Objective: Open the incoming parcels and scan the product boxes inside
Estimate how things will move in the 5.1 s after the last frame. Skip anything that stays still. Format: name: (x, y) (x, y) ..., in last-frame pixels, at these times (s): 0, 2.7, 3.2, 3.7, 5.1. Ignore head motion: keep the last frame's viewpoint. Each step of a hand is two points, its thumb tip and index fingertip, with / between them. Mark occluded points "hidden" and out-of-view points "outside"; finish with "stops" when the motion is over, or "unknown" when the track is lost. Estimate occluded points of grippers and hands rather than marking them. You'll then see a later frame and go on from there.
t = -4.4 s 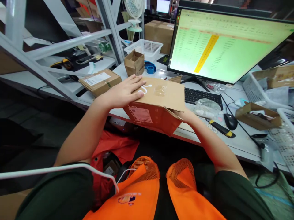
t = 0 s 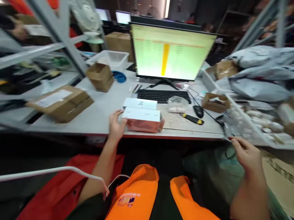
pale blue product box: hidden (182, 112) (163, 135) hidden (126, 125)
gray handheld barcode scanner: (228, 128) (224, 129) (223, 125) (222, 121) (222, 121)
right hand: (235, 141)/(231, 139) (220, 130)/(221, 133) (206, 110)/(207, 110) (176, 105)/(175, 102) (175, 104)/(177, 100)

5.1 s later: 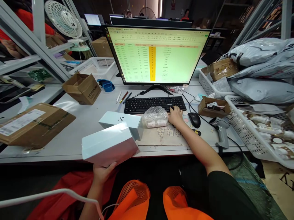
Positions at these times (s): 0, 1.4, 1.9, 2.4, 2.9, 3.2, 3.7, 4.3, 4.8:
pale blue product box: (109, 145) (232, 174) hidden hidden hidden hidden hidden hidden hidden
pale blue product box: (122, 122) (122, 122) (126, 123) (118, 129) (133, 128) (101, 128) (101, 126) (100, 128) (98, 128)
gray handheld barcode scanner: (221, 130) (221, 130) (221, 130) (220, 130) (174, 153) (209, 141) (222, 133) stops
left hand: (116, 159)/(109, 158) (131, 162)/(133, 137) (120, 122)/(115, 113) (112, 143)/(113, 134) (130, 141)/(122, 135) (106, 141)/(94, 138) (109, 139)/(92, 137) (109, 138)/(93, 138) (108, 138)/(91, 137)
right hand: (167, 113)/(170, 108) (220, 199)/(215, 170) outside (218, 127)/(221, 131) (171, 175)/(167, 161) (201, 149)/(203, 146) (187, 118)/(188, 116) (168, 110)/(170, 105) (169, 110)/(172, 105)

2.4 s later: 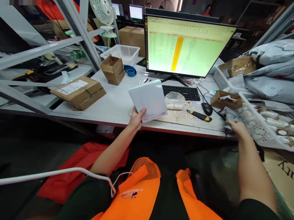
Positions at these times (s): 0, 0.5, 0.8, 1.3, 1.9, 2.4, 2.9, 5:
pale blue product box: (148, 101) (158, 103) (133, 100) (128, 100) (127, 102) (126, 102) (127, 102) hidden
gray handheld barcode scanner: (229, 119) (187, 130) (218, 125) (230, 123) stops
left hand: (146, 108)/(141, 105) (158, 110)/(148, 107) (137, 109)/(126, 107) (135, 111)/(121, 108) stops
right hand: (229, 113)/(230, 117) (186, 140)/(183, 132) (211, 128)/(213, 128) (200, 105)/(201, 104) (183, 97)/(186, 94) (185, 97)/(187, 95) (180, 94)/(182, 92) unknown

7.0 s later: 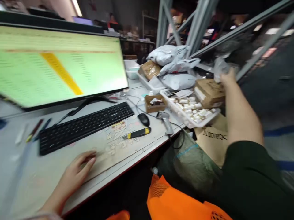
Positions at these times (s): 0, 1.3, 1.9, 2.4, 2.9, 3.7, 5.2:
left hand: (94, 160)/(95, 155) (73, 138)/(65, 135) (77, 139)/(69, 134) unknown
right hand: (222, 67)/(230, 65) (144, 121)/(144, 115) stops

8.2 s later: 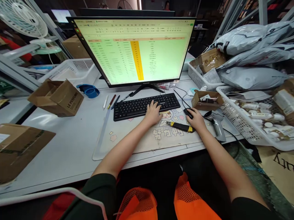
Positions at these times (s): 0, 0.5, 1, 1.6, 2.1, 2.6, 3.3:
left hand: (162, 114)/(160, 106) (170, 111)/(168, 105) (164, 106)/(159, 100) (164, 111)/(161, 108) (167, 113)/(163, 107) (169, 113)/(166, 105) (163, 115)/(161, 104)

